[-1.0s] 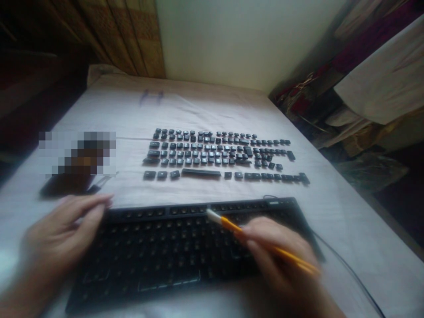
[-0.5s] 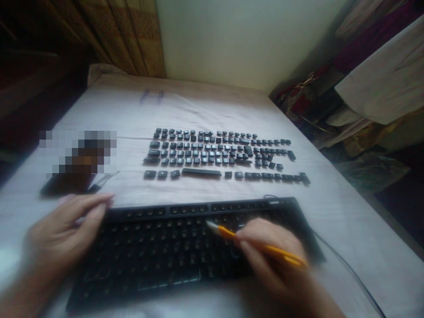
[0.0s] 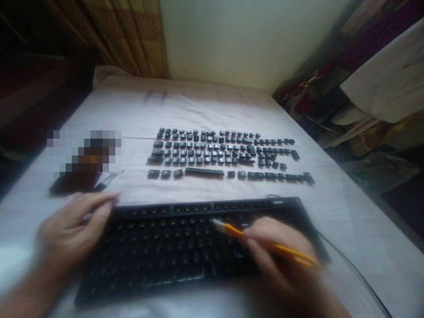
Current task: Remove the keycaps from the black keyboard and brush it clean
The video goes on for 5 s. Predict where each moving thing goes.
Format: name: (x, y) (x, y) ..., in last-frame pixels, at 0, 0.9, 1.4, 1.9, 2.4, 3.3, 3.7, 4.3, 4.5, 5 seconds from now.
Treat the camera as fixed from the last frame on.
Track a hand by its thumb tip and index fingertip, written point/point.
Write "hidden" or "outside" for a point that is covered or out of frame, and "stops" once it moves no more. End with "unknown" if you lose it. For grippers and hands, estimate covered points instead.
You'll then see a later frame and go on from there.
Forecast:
small orange-handled brush: (265, 243) (260, 242) (266, 247) (256, 245) (261, 248) (260, 246) (252, 248) (272, 243) (271, 245) (255, 249)
black keyboard without keycaps: (207, 243) (207, 243) (207, 243) (207, 243) (207, 243) (207, 243) (211, 245) (217, 244) stops
right hand: (252, 238)/(245, 243) (251, 238)/(242, 244) (256, 243)/(246, 244) (248, 242)/(237, 246) (254, 243)/(244, 250) (253, 243)/(243, 248) (246, 247)/(234, 249) (259, 241)/(251, 238) (260, 243)/(251, 244) (246, 246)/(237, 254)

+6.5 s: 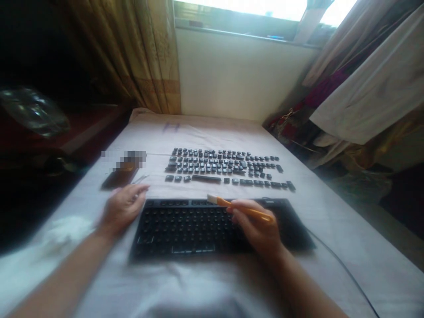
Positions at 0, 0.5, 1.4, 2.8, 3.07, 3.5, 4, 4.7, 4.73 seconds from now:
small orange-handled brush: (240, 208) (246, 219) (247, 208) (223, 214) (222, 218) (231, 216) (228, 216) stops
right hand: (235, 210)/(231, 207) (240, 216)/(234, 215) (241, 207)/(237, 206) (218, 212)/(211, 216) (215, 215)/(207, 217) (222, 214)/(215, 216) (220, 217)/(211, 214) stops

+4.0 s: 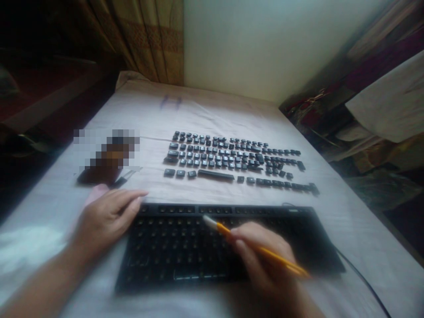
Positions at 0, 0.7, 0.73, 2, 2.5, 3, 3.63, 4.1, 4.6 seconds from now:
small orange-handled brush: (254, 246) (251, 246) (252, 247) (258, 246) (247, 244) (250, 247) (258, 246) (246, 244) (250, 250)
left hand: (139, 202)/(144, 196) (138, 201)/(144, 195) (138, 201)/(144, 195) (141, 207)/(148, 203) stops

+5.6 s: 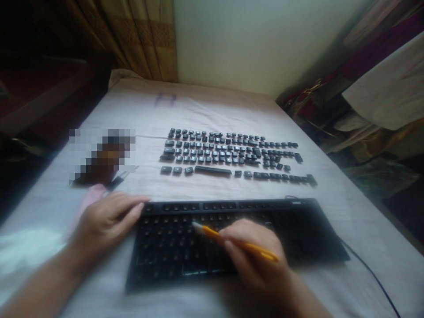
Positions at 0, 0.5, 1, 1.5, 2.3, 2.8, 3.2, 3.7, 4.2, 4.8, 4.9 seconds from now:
small orange-handled brush: (234, 241) (247, 242) (235, 239) (231, 243) (226, 244) (237, 244) (226, 245) (233, 244) (221, 246) (244, 233) (259, 231)
black keyboard without keycaps: (235, 236) (235, 236) (235, 236) (235, 236) (235, 237) (241, 237) (242, 237) stops
left hand: (140, 207)/(147, 202) (140, 207)/(147, 202) (140, 207)/(147, 202) (139, 207)/(147, 202) (139, 207)/(147, 203) (144, 212)/(153, 203) (146, 214)/(155, 205) stops
right hand: (229, 241)/(219, 245) (239, 239)/(228, 244) (232, 239)/(220, 240) (228, 244)/(216, 246) (226, 246)/(212, 246) (234, 244)/(225, 246) (225, 244)/(219, 249) (231, 245)/(220, 247) (224, 247)/(208, 248) (239, 232)/(235, 230) (248, 229)/(244, 227)

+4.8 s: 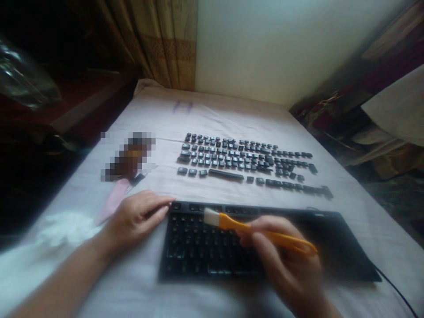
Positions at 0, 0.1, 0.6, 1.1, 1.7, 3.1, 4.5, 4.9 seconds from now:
small orange-handled brush: (260, 232) (275, 230) (239, 238) (227, 242) (230, 238) (220, 233) (209, 237) (211, 236)
right hand: (255, 231)/(251, 228) (265, 228)/(261, 225) (236, 234)/(234, 241) (224, 239)/(221, 249) (226, 235)/(223, 245) (219, 233)/(212, 235) (211, 239)/(199, 240) (212, 237)/(202, 236)

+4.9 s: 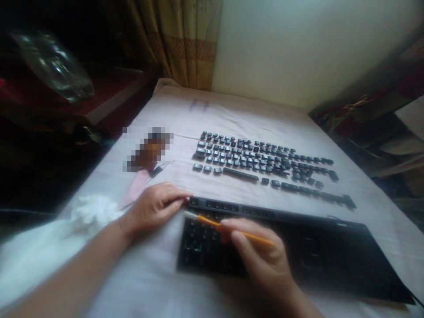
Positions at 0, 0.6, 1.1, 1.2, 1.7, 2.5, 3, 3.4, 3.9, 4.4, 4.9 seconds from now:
small orange-handled brush: (229, 229) (237, 231) (241, 241) (239, 242) (230, 251) (233, 239) (266, 247) (255, 271) (244, 263) (246, 264) (274, 250)
left hand: (182, 200)/(193, 197) (182, 200)/(192, 196) (180, 193)/(187, 190) (180, 192)/(187, 191) (180, 193)/(187, 191) (181, 196)/(189, 194) (182, 198)/(189, 195) stops
right hand: (230, 230)/(220, 228) (238, 233)/(229, 231) (245, 241)/(236, 241) (245, 244)/(234, 244) (234, 255)/(223, 256) (238, 245)/(228, 242) (265, 246)/(259, 248) (257, 269)/(250, 275) (242, 262)/(237, 270) (242, 263)/(237, 268) (271, 246)/(266, 258)

